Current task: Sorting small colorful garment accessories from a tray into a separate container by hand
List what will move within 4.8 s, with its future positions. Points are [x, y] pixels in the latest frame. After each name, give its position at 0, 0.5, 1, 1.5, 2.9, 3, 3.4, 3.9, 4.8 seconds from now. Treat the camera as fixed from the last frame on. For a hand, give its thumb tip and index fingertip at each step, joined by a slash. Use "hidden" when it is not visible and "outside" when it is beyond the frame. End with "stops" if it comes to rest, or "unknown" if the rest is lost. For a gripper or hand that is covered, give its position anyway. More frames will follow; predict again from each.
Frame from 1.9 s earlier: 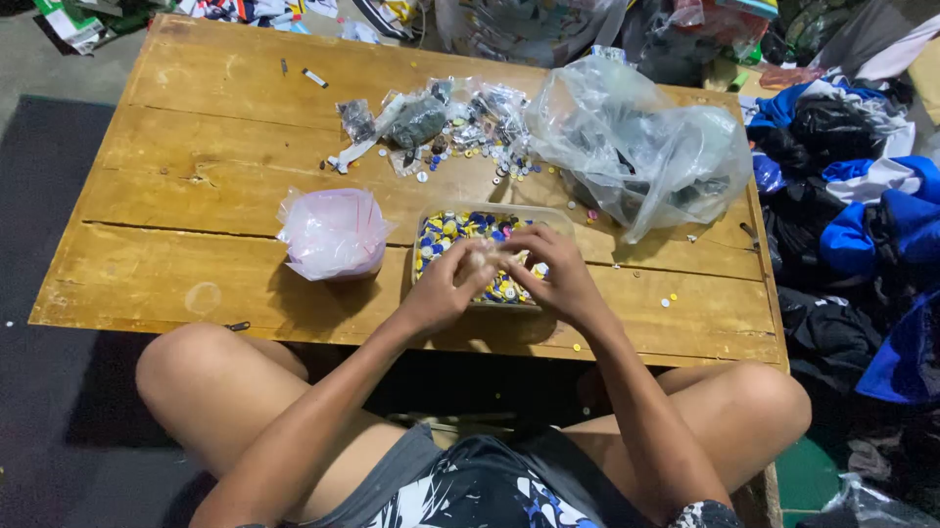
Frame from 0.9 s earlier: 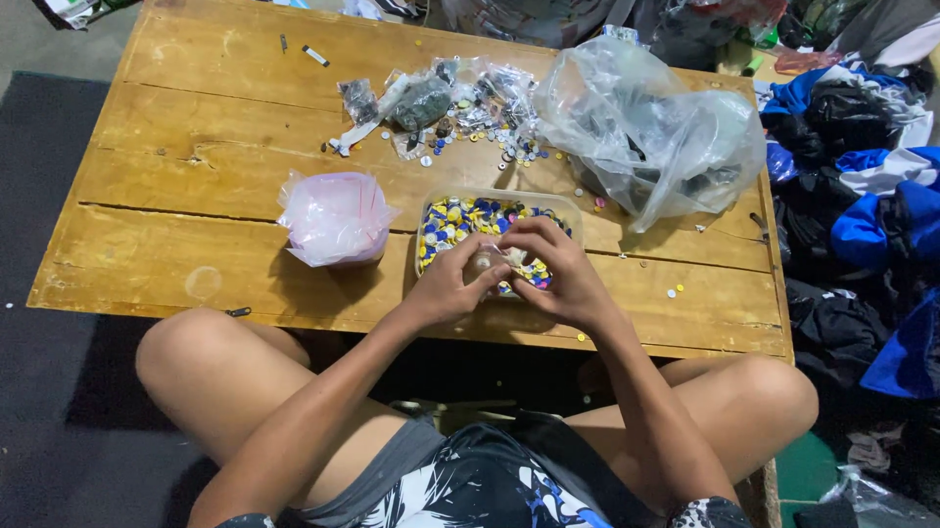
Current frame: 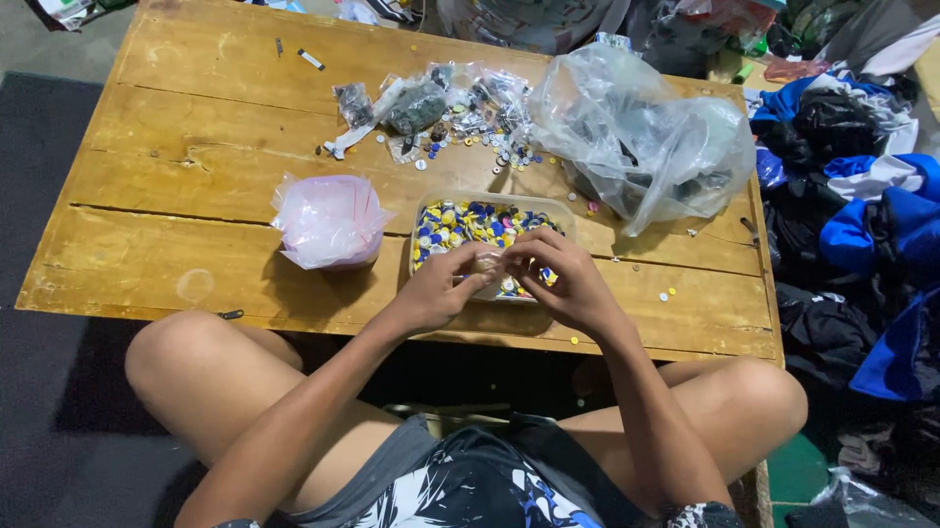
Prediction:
small zip bag of cream buttons: [488, 268] [489, 273] [491, 274] [489, 276] [487, 280] [487, 280] [491, 279] [491, 281] [567, 238]
left hand: [489, 278]/[503, 256] [483, 291]/[501, 272] [501, 294]/[497, 276] [491, 287]/[500, 274] [496, 296]/[513, 261] [493, 298]/[513, 251] [495, 295]/[503, 278] [505, 295]/[501, 282] [495, 289]/[498, 255]
right hand: [517, 270]/[503, 255] [518, 274]/[504, 257] [511, 280]/[496, 261] [510, 278]/[495, 261] [505, 277]/[490, 266] [507, 274]/[490, 265] [510, 280]/[501, 260] [507, 279]/[506, 271] [586, 228]/[591, 224]

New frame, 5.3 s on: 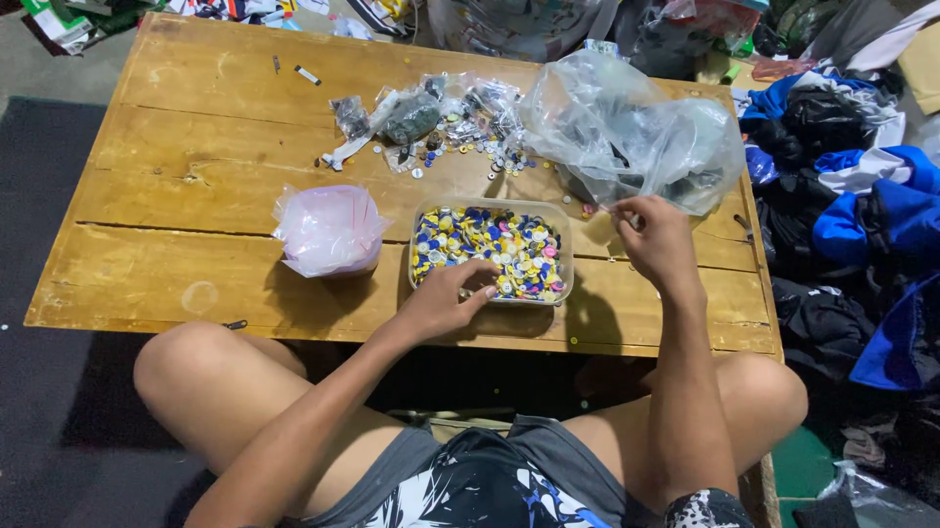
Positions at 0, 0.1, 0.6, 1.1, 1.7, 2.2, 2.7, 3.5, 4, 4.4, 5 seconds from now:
small clear zip bag: hidden hidden hidden hidden [314, 199] [300, 207] [467, 270] [490, 285] [485, 282] [501, 280] [511, 265]
left hand: [490, 289]/[500, 270] [492, 290]/[501, 271] [388, 222]/[376, 198] [343, 210]/[344, 197] [316, 192]/[318, 182] [305, 204]/[304, 203] [461, 253]/[469, 233] [492, 274]/[492, 266] [488, 285]/[496, 271] [492, 280]/[500, 265] [484, 262]/[486, 225]
right hand: [617, 219]/[612, 210] [620, 223]/[617, 218] [600, 270]/[597, 259] [593, 258]/[599, 236] [594, 237]/[600, 211] [584, 231]/[589, 206] [521, 260]/[511, 236] [512, 273]/[500, 262] [513, 297]/[493, 283] [499, 320]/[493, 294] [508, 275]/[486, 262]

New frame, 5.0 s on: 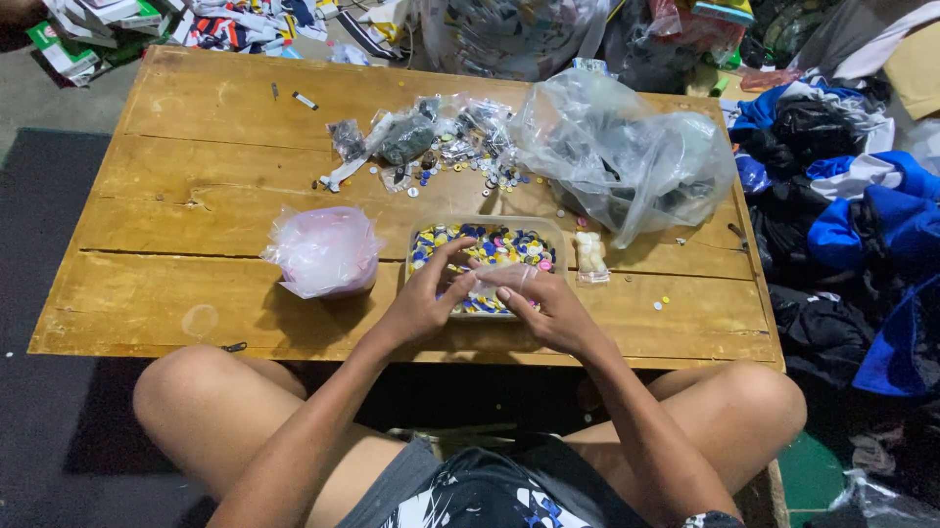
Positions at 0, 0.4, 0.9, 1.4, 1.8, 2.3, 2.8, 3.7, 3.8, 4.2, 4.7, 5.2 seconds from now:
small clear zip bag: [499, 280] [491, 282] [492, 285] [489, 277] [490, 273] [488, 270] [479, 275] [460, 262] [458, 260] [464, 271] [468, 281] [470, 268]
left hand: [473, 278]/[475, 241] [467, 263]/[475, 254] [471, 269]/[475, 257] [468, 269]/[466, 246] [471, 271]/[465, 239] [459, 263]/[453, 241] [486, 310]/[510, 262] [475, 276]/[466, 229] [473, 276]/[456, 228] [474, 284]/[470, 242] [482, 292]/[476, 256] [482, 277]/[483, 243]
right hand: [496, 290]/[474, 278] [500, 296]/[473, 277] [507, 295]/[478, 274] [512, 287]/[482, 262] [519, 287]/[492, 262] [514, 288]/[491, 254] [484, 329]/[469, 289] [517, 264]/[511, 241] [518, 276]/[514, 254] [506, 289]/[495, 269] [498, 284]/[500, 275] [505, 259]/[502, 251]

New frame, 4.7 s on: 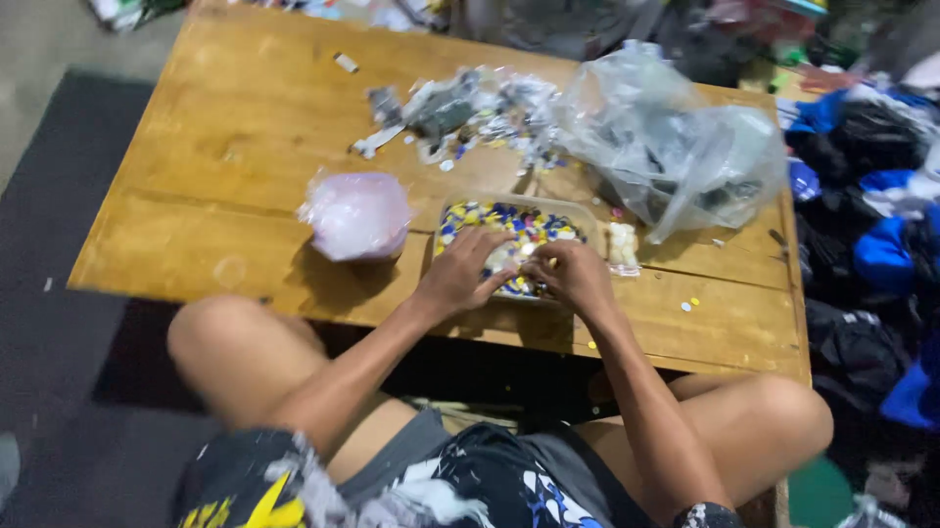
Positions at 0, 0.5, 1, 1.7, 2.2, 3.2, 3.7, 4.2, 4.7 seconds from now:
small clear zip bag: [502, 260] [507, 247] [511, 254] [490, 237] [485, 237] [500, 250] [509, 259] stops
left hand: [516, 273]/[514, 235] [517, 257]/[523, 222] [517, 272]/[522, 228] [512, 249]/[506, 210] [508, 248]/[501, 210] [512, 265]/[515, 224] [507, 281]/[520, 237] [513, 272]/[517, 233] [516, 277]/[519, 236]
right hand: [529, 267]/[533, 258] [541, 242]/[539, 234] [529, 245]/[523, 236] [541, 240]/[533, 225] [539, 251]/[529, 235] [542, 234]/[537, 227] [527, 249]/[514, 242] [546, 234]/[536, 230] [536, 238]/[531, 227]

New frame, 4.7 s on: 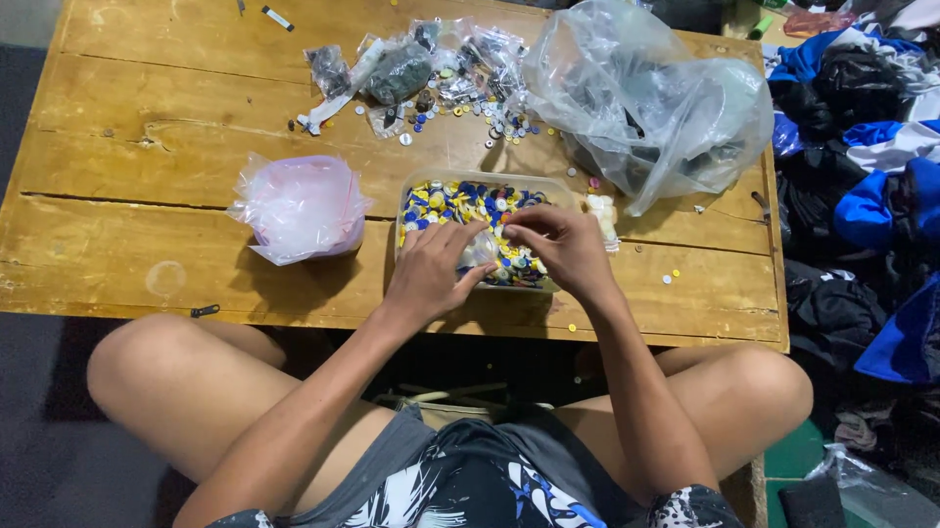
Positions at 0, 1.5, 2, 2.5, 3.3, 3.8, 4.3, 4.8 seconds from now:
small clear zip bag: [477, 251] [467, 243] [459, 236] [438, 223] [463, 242] [473, 247] stops
left hand: [489, 269]/[489, 224] [493, 261]/[477, 213] [483, 246]/[471, 216] [464, 224]/[449, 198] [484, 251]/[473, 219] [490, 261]/[480, 226] [492, 261]/[483, 227] [490, 251]/[483, 222]
right hand: [508, 227]/[502, 214] [523, 212]/[521, 199] [510, 217]/[499, 212] [486, 246]/[471, 224] [506, 220]/[497, 202] [494, 233]/[484, 218] [515, 233]/[492, 227] [506, 228]/[498, 216]

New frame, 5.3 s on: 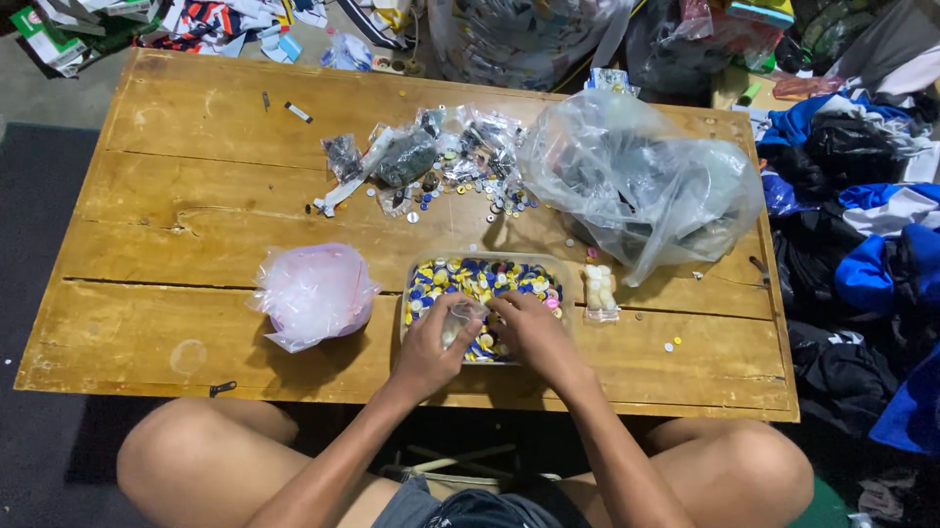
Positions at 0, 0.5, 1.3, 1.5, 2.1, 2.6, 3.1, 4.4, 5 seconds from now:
small clear zip bag: [460, 321] [461, 325] [462, 325] [460, 320] [466, 322] [469, 322] [467, 323] [460, 319] [444, 308]
left hand: [480, 324]/[474, 305] [481, 328]/[475, 308] [481, 326]/[475, 305] [479, 325]/[471, 302] [482, 328]/[472, 306] [483, 330]/[472, 307] [482, 329]/[471, 306] [479, 326]/[469, 305] [459, 310]/[453, 291]
right hand: [497, 326]/[487, 306] [512, 307]/[502, 292] [519, 305]/[506, 291] [525, 308]/[508, 286] [518, 302]/[509, 286] [493, 334]/[486, 305] [519, 307]/[506, 292] [520, 294]/[512, 279] [503, 299]/[497, 283]

